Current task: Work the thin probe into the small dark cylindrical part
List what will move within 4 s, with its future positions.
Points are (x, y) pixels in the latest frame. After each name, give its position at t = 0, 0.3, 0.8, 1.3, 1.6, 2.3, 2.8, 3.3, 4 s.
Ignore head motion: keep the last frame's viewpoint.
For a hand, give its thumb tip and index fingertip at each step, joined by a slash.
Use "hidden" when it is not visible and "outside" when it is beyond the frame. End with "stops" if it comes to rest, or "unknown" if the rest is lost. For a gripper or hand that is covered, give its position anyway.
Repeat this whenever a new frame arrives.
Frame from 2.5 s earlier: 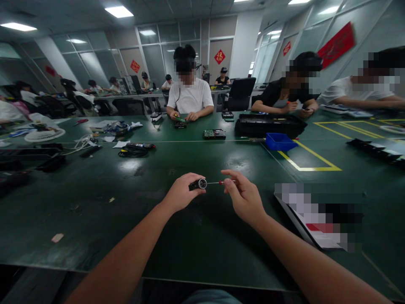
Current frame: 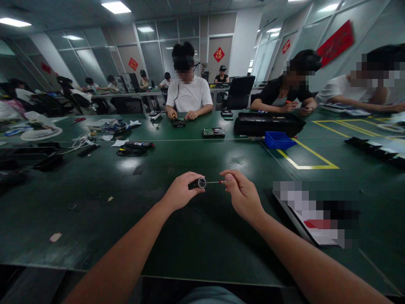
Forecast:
right hand: (226, 176)/(220, 175) (231, 170)/(224, 172) (236, 167)/(230, 170) (231, 171)/(226, 171) (227, 173)/(224, 175) (226, 177)/(221, 173) (232, 168)/(226, 172) (232, 169)/(226, 172) (223, 173)/(227, 180)

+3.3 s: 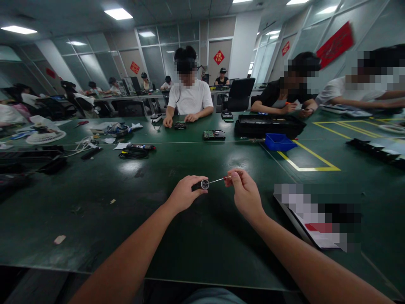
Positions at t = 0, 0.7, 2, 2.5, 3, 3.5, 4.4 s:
dark cylindrical part with silver rim: (201, 185) (200, 185) (200, 185) (200, 186) (201, 186) (188, 171) hidden
left hand: (207, 191)/(208, 180) (206, 191)/(208, 180) (206, 190)/(208, 178) (205, 191)/(208, 179) (205, 191)/(208, 180) (192, 171)/(192, 163) (213, 203)/(214, 200)
right hand: (232, 171)/(227, 174) (223, 176)/(228, 183) (237, 169)/(230, 172) (228, 176)/(225, 176) (226, 177)/(224, 177) (228, 175)/(225, 175) (229, 175)/(225, 174)

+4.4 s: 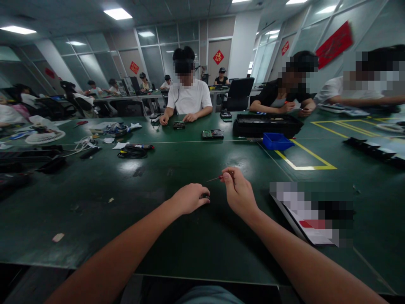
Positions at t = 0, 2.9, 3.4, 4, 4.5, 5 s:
dark cylindrical part with silver rim: hidden (89, 173) (193, 177) (197, 184) stops
thin red-handled screwdriver probe: (219, 178) (217, 180) (219, 179) (218, 190) (219, 177) (219, 177)
left hand: (210, 201)/(211, 198) (90, 170)/(88, 164) (197, 184)/(203, 168) (202, 189)/(206, 175) stops

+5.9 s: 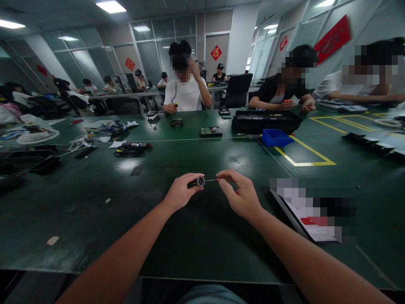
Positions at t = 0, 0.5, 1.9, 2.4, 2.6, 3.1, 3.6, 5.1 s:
right hand: (220, 179)/(216, 179) (224, 175)/(218, 170) (220, 173)/(224, 181) (225, 171)/(222, 171) (231, 166)/(226, 170) (229, 168)/(225, 170) (221, 177)/(219, 178) (228, 168)/(224, 170)

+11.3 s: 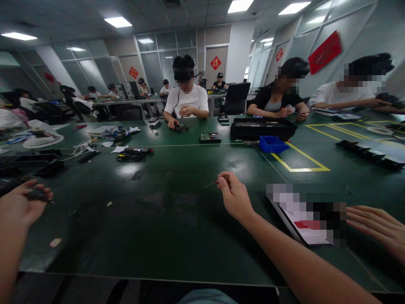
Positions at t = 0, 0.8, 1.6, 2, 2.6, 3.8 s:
dark cylindrical part with silver rim: (37, 195) (182, 177) (195, 185) stops
left hand: (45, 190)/(42, 183) (184, 173)/(190, 165) (199, 190)/(202, 179) stops

